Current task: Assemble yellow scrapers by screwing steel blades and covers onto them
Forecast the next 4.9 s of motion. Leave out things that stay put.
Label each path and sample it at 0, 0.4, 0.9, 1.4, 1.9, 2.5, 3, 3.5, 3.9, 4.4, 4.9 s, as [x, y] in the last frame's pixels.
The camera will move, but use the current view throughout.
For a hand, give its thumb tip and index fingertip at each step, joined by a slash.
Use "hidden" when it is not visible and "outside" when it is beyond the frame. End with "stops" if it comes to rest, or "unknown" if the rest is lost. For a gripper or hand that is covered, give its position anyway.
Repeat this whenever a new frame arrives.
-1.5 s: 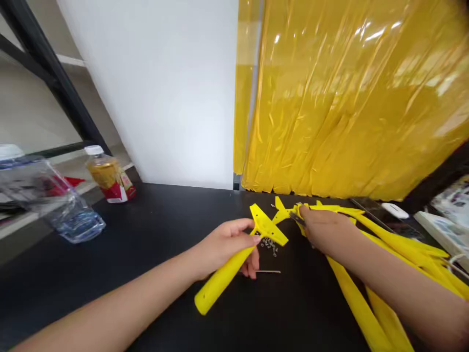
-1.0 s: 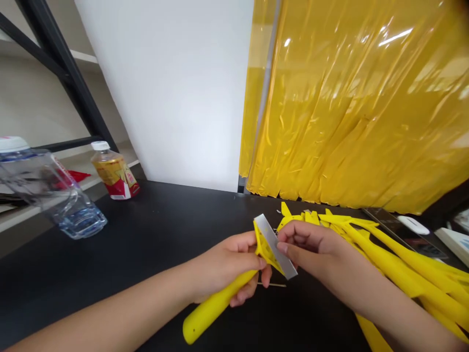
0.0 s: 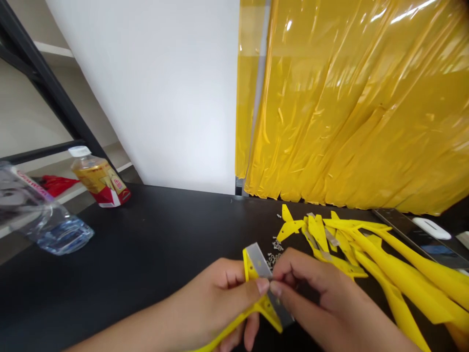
yellow scraper handle: [234, 322] [231, 330] [226, 317] [230, 308] [225, 305] [229, 320] [223, 321] [227, 315] [225, 325] stops
steel blade: [270, 285] [271, 288] [265, 275] [264, 273] [260, 263] [272, 287] [259, 265] [261, 267] [264, 269] [266, 261] [266, 261]
yellow cover plate: [289, 229] [289, 229] [286, 231] [289, 232] [295, 273] [277, 268] [263, 268] [264, 263] [262, 267] [262, 275] [261, 273]
left hand: [273, 277]/[265, 320] [273, 275]/[261, 330] [268, 262]/[262, 308] [265, 261]/[262, 303] [262, 254]/[263, 288] [266, 270]/[273, 304] [265, 262]/[257, 300] [261, 271]/[264, 298] [269, 272]/[267, 292] [269, 277]/[261, 302] [266, 274]/[261, 292]
right hand: [274, 283]/[280, 299] [276, 288]/[281, 304] [297, 233]/[284, 230] [294, 229]/[291, 233] [296, 265]/[293, 263] [299, 252]/[298, 260] [276, 282]/[271, 279] [275, 275]/[271, 275] [273, 277]/[269, 286] [272, 275]/[273, 291] [277, 281]/[268, 291]

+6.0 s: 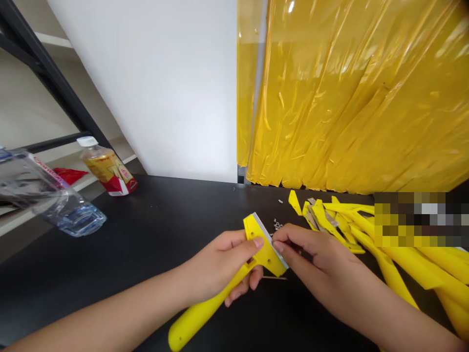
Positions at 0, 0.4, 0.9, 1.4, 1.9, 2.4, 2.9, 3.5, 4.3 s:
yellow scraper handle: [229, 286] [228, 285] [228, 286] [229, 284] [217, 300] [226, 269] [240, 284] [232, 270] [225, 278]
steel blade: [270, 240] [268, 239] [269, 238] [267, 236] [267, 235] [280, 234] [274, 223] [257, 220] [256, 218]
yellow cover plate: [264, 246] [261, 245] [263, 247] [263, 246] [260, 245] [275, 242] [271, 234] [255, 229] [253, 229]
left hand: [266, 238]/[261, 270] [264, 238]/[257, 273] [265, 239]/[261, 269] [264, 237]/[263, 266] [268, 250]/[256, 276] [256, 255]/[279, 211] [278, 238]/[275, 263] [261, 229]/[258, 255] [259, 231]/[259, 259]
right hand: [277, 246]/[275, 261] [279, 247]/[278, 263] [277, 246]/[276, 261] [275, 251]/[270, 261] [279, 251]/[276, 253] [277, 256]/[287, 288] [289, 246]/[292, 270] [289, 261]/[282, 270] [290, 228]/[282, 240]

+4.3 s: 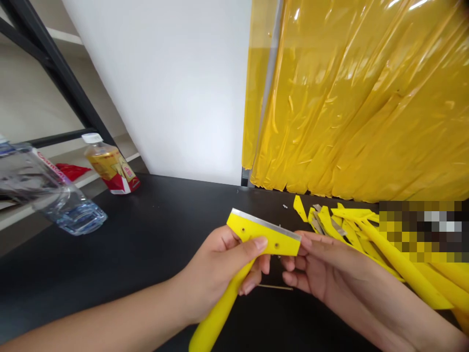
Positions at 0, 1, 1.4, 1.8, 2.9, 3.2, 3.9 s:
yellow scraper handle: [232, 288] [231, 290] [232, 294] [231, 297] [227, 283] [223, 269] [219, 264]
steel blade: [266, 224] [266, 224] [267, 227] [266, 229] [253, 216] [247, 207] [241, 200]
yellow cover plate: [262, 236] [262, 236] [264, 239] [262, 240] [252, 227] [245, 217] [239, 210]
left hand: [269, 238]/[268, 269] [269, 239]/[261, 275] [272, 238]/[264, 272] [272, 242]/[263, 271] [262, 228]/[252, 256] [258, 218]/[248, 245] [249, 210]/[242, 235]
right hand: [301, 236]/[293, 249] [299, 244]/[287, 251] [297, 249]/[287, 254] [285, 250]/[278, 255] [284, 305]/[260, 291] [258, 345]/[243, 322] [217, 327]/[221, 312]

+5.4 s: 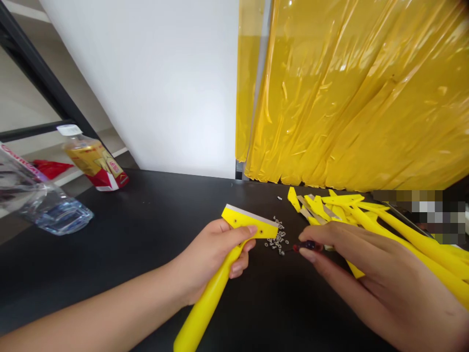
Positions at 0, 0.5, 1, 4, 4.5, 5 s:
yellow scraper handle: [223, 273] [223, 277] [226, 282] stops
steel blade: [252, 216] [252, 219] [258, 225] [258, 224] stops
yellow cover plate: [250, 225] [250, 229] [256, 235] [255, 231] stops
small screwdriver with clear and red handle: [308, 245] [332, 237] [321, 224] hidden hidden [316, 233]
small steel screw: hidden [278, 249] [268, 243] hidden hidden [263, 237]
left hand: [260, 227]/[249, 244] [260, 230]/[248, 251] [266, 237]/[255, 258] [264, 234]/[253, 256] [267, 236]/[251, 254] [265, 238]/[251, 255]
right hand: [310, 257]/[298, 244] [354, 234]/[359, 223] [344, 224]/[345, 209] unknown

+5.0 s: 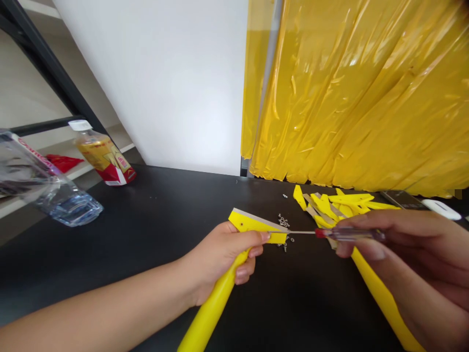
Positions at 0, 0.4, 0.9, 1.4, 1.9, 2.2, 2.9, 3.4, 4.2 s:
yellow scraper handle: [229, 277] [229, 279] [231, 284] [231, 286] [229, 297] [229, 296] [229, 290] [229, 290] [228, 287]
steel blade: [261, 220] [262, 222] [265, 225] [268, 229] [273, 240] [273, 240] [272, 237] [272, 237] [269, 234]
yellow cover plate: [258, 228] [260, 231] [262, 234] [264, 239] [268, 250] [268, 250] [268, 246] [267, 246] [266, 243]
small screwdriver with clear and red handle: [325, 233] [330, 223] [332, 221] [332, 222] [331, 227] [331, 233] stops
small steel screw: [269, 235] [272, 237] [276, 242] [277, 247] [282, 261] [282, 266] [277, 257] [278, 256] [276, 253]
left hand: [271, 236]/[256, 252] [274, 239]/[262, 253] [277, 245]/[262, 258] [277, 250]/[262, 262] [283, 266]/[268, 280] [281, 265]/[265, 277] [273, 253]/[266, 270] [272, 252]/[266, 267] [272, 248]/[265, 263]
right hand: [351, 250]/[362, 224] [362, 221]/[359, 209] [362, 219]/[360, 204] [360, 219]/[356, 206] [350, 211]/[345, 217] [350, 219]/[345, 220] [349, 220]/[343, 215] [353, 220]/[346, 216] [354, 225]/[348, 216]

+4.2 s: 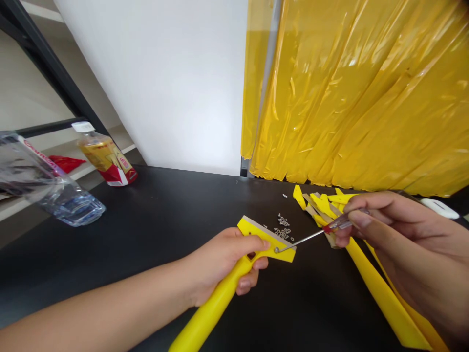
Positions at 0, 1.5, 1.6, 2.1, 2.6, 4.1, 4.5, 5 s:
yellow scraper handle: [230, 283] [233, 285] [233, 284] [231, 282] [233, 286] [226, 265] stops
steel blade: [270, 232] [273, 233] [273, 233] [270, 231] [265, 225] [256, 207] stops
yellow cover plate: [266, 241] [269, 243] [269, 243] [266, 240] [262, 234] [253, 216] stops
small screwdriver with clear and red handle: [329, 229] [327, 229] [327, 229] [328, 230] hidden [315, 246] [312, 244] [310, 244]
small steel screw: [276, 250] [279, 253] [279, 253] [276, 250] hidden [266, 224] stops
left hand: [272, 245]/[265, 260] [274, 247]/[270, 261] [274, 247]/[269, 261] [271, 244]/[265, 259] [272, 236]/[259, 260] [259, 227]/[247, 252] [258, 226]/[246, 250] [257, 224]/[245, 247]

